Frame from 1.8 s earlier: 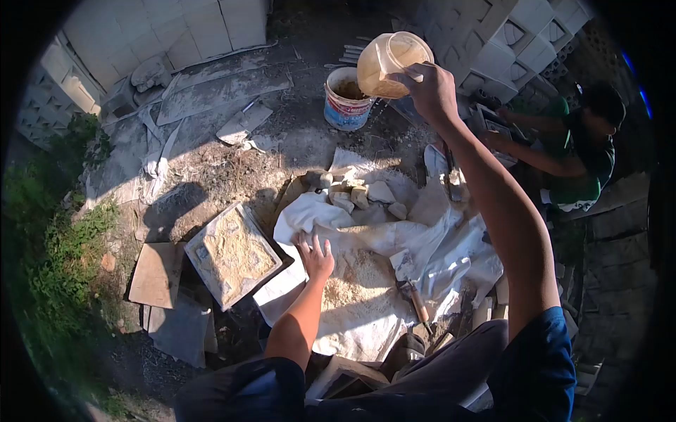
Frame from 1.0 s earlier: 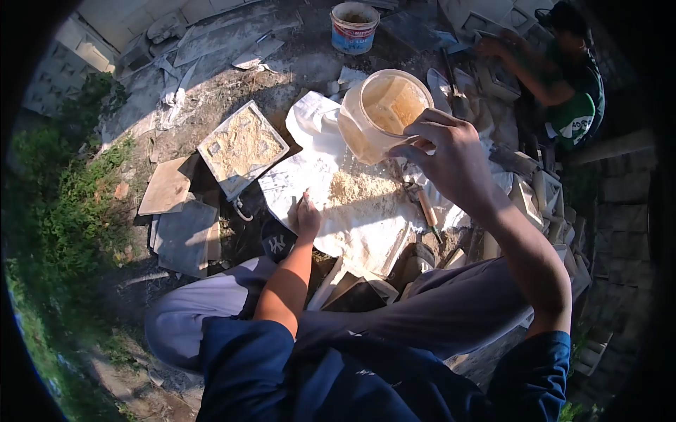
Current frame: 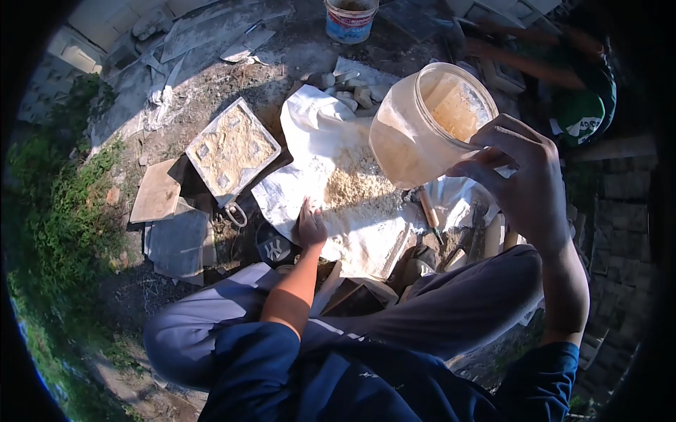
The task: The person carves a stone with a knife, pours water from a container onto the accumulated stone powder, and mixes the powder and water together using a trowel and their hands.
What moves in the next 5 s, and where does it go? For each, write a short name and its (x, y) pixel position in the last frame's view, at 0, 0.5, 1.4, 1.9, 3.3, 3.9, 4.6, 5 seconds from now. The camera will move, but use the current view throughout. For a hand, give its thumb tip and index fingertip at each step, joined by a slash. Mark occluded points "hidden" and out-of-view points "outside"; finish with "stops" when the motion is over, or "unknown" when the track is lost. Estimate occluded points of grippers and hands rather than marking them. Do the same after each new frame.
translucent plastic jar: (431, 124) (381, 60) (340, 1) hidden (352, 6) stops
wooden-handled trowel: (427, 203) (427, 203) (427, 203) (427, 203) (375, 179) (377, 193) (369, 169) (352, 184)
white woven sack: (343, 184) (346, 175) (343, 169) (347, 170) (356, 176) stops
left hand: (316, 209)/(307, 197) (321, 206)/(308, 194) (319, 205)/(307, 195) (322, 205)/(309, 193) (299, 199)/(293, 201) (314, 187)/(305, 204) (299, 189)/(308, 198) (299, 199)/(302, 194)
right hand: (460, 170)/(473, 142) (407, 75)/(414, 58) outside (411, 76)/(414, 73) (382, 202)/(381, 198) (380, 223)/(382, 220) (383, 187)/(380, 171) (376, 208)/(371, 192)

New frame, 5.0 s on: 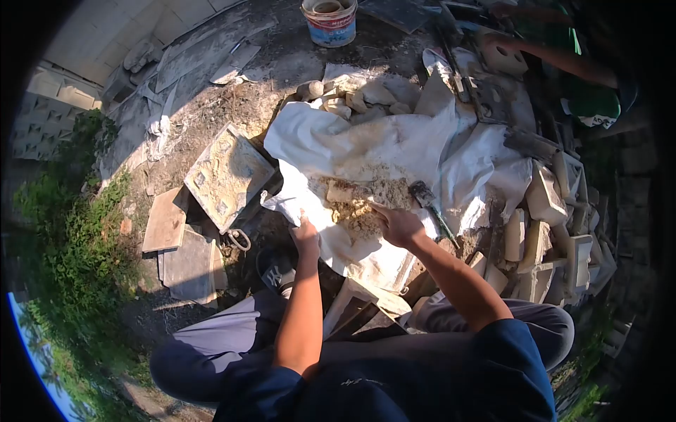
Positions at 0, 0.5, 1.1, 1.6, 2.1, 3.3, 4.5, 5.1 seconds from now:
wooden-handled trowel: (353, 196) (376, 206) (374, 216) (367, 206) (369, 174) (393, 205) (355, 225) (353, 177)
pile of yellowish stone powder: (367, 207) (362, 199) (361, 200) (354, 204) (351, 208) (352, 210) (348, 207) (346, 210)
left hand: (303, 216)/(305, 211) (311, 223)/(313, 224) (308, 219)/(314, 224) (305, 223)/(309, 222) (303, 224)/(308, 227) (311, 231)/(307, 229) stops
right hand: (380, 221)/(373, 204) (383, 231)/(385, 218) (381, 240)/(383, 225) (383, 227)/(383, 212) (385, 197)/(384, 181) (393, 231)/(399, 216) (366, 235)/(364, 220) (376, 202)/(371, 185)

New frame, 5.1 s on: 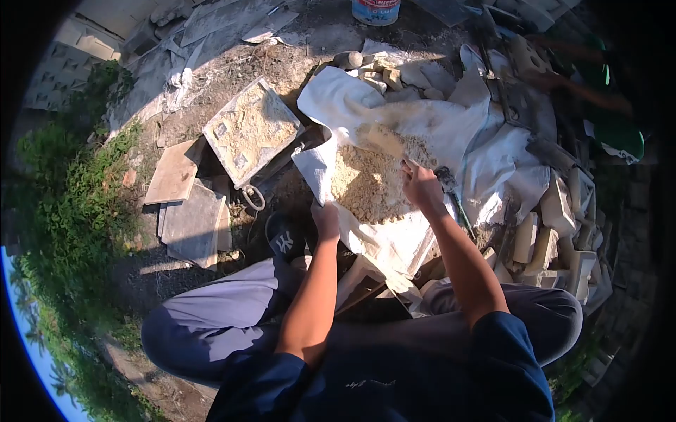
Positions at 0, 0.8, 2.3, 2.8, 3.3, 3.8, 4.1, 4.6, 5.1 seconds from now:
wooden-handled trowel: (389, 147) (401, 180) (375, 184) (394, 211) (408, 178) (432, 164) (405, 182) (395, 188) (375, 139)
pile of yellowish stone powder: (372, 181) (381, 178) (378, 176) (380, 176) (386, 180) (383, 179) (384, 178) (382, 177) (372, 174)
left hand: (327, 198)/(330, 191) (329, 184)/(329, 189) (329, 196)/(327, 194) (328, 200)/(329, 200) (335, 193)/(332, 195) (324, 191)/(326, 188) (325, 189)/(328, 189) (329, 180)/(322, 186) (327, 180)/(321, 194)
right hand: (404, 177)/(402, 160) (403, 206)/(407, 193) (391, 200)/(391, 196) (406, 217)/(406, 215) (423, 202)/(417, 187) (431, 192)/(435, 178) (410, 203)/(412, 188) (408, 216)/(409, 198) (394, 165)/(394, 151)

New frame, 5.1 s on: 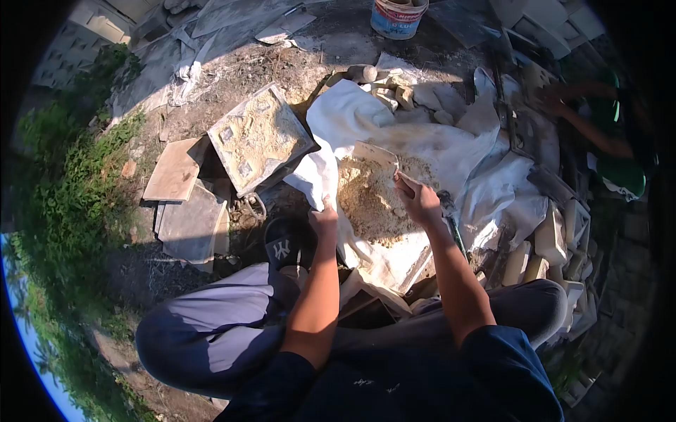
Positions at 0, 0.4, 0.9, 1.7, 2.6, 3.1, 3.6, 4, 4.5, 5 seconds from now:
wooden-handled trowel: (382, 161) (371, 193) (384, 176) (383, 209) (402, 199) (397, 195) (389, 198) (416, 168) (429, 170) (372, 183)
left hand: (329, 194)/(322, 206) (321, 195)/(318, 204) (320, 195)/(320, 203) (332, 199)/(329, 200) (341, 225)/(332, 216) (339, 209)/(334, 206) (335, 201)/(328, 205) (352, 225)/(348, 227) (338, 227)/(338, 225) (317, 205)/(318, 200)
right hand: (398, 190)/(400, 175) (389, 213)/(389, 198) (395, 205)/(399, 196) (398, 239)/(399, 233) (399, 232)/(402, 229) (398, 223)/(400, 222) (401, 225)/(403, 213) (416, 193)/(421, 180) (426, 197)/(429, 188) (385, 210)/(389, 210)

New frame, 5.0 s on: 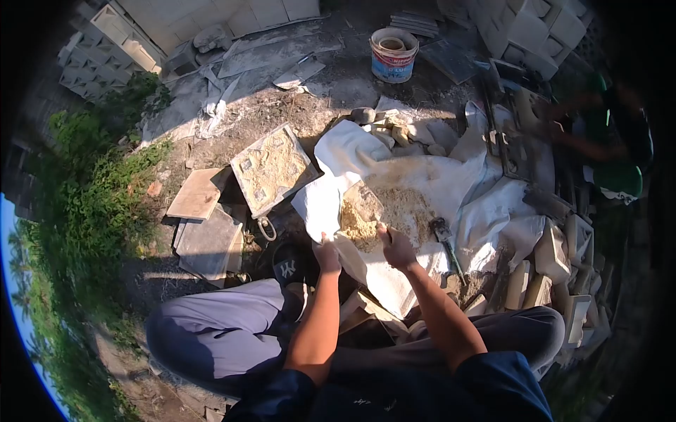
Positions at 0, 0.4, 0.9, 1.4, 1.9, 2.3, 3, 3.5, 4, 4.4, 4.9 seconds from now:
wooden-handled trowel: (369, 209) (359, 224) (384, 233) (354, 226) (408, 203) (390, 220) (381, 256) (381, 240) (375, 223) (367, 197) (433, 216)
left hand: (322, 230)/(323, 226) (321, 233)/(322, 231) (321, 234)/(322, 231) (323, 224)/(321, 221) (324, 226)/(328, 230) (320, 225)/(327, 235) (343, 244)/(340, 225) (333, 237)/(331, 226) (315, 232)/(316, 227) (316, 233)/(320, 229) (310, 232)/(313, 225)
right hand: (380, 231)/(385, 234) (368, 248)/(377, 252) (388, 252)/(397, 254) (367, 219)/(374, 218) (407, 229)/(416, 220) (390, 236)/(394, 235) (383, 255)/(385, 268) (382, 247)/(386, 253) (384, 243)/(385, 240) (378, 213)/(383, 219) (424, 238)/(429, 245)

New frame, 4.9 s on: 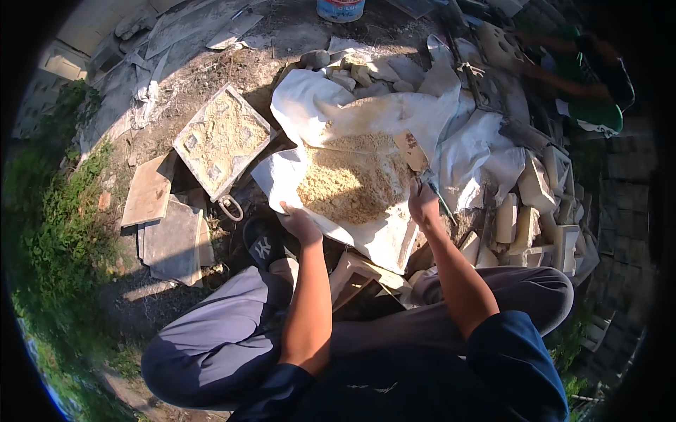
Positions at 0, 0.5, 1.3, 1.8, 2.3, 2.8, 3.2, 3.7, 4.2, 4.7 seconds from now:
wooden-handled trowel: (414, 158) (426, 177) (399, 171) (365, 174) (386, 178) (364, 170) (345, 178) (374, 175) (381, 186) (353, 189)
left hand: (280, 200)/(280, 191) (282, 204)/(284, 197) (297, 205)/(284, 198) (299, 207)/(284, 198) (301, 206)/(286, 197) (302, 211)/(290, 201) (302, 207)/(292, 198) (306, 204)/(295, 192) (308, 206)/(300, 194) (296, 203)/(297, 196)
right hand: (409, 183)/(414, 189) (424, 196)/(429, 205) (398, 189)/(399, 204) (376, 184)/(384, 193) (395, 189)/(403, 200) (372, 185)/(381, 192) (362, 207)/(365, 209) (390, 197)/(400, 185) (384, 205)/(383, 196) (363, 213)/(361, 200)

